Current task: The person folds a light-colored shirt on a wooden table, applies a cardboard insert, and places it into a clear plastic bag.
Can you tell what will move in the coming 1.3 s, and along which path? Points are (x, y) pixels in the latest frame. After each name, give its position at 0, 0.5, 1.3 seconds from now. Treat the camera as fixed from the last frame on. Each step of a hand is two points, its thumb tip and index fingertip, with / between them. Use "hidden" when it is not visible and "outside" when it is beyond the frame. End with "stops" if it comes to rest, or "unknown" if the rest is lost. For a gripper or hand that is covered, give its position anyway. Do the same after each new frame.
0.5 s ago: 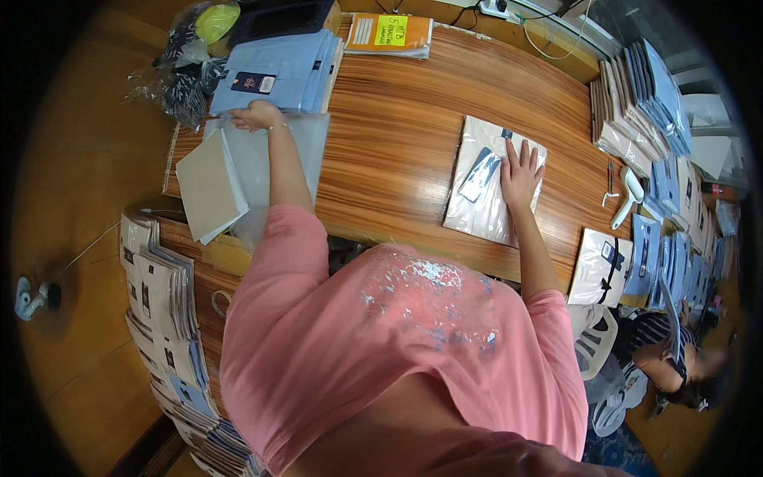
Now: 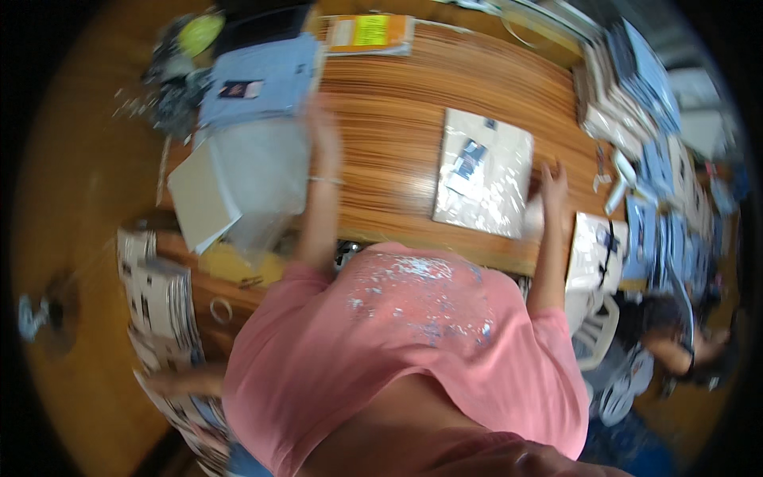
cream folded shirt in clear plastic bag: (484, 173) (453, 142) (260, 64)
left hand: (326, 110)/(322, 101) (421, 133)/(401, 106) (261, 106)/(258, 90)
right hand: (542, 165)/(554, 158) (512, 150)/(506, 135) (286, 154)/(297, 129)

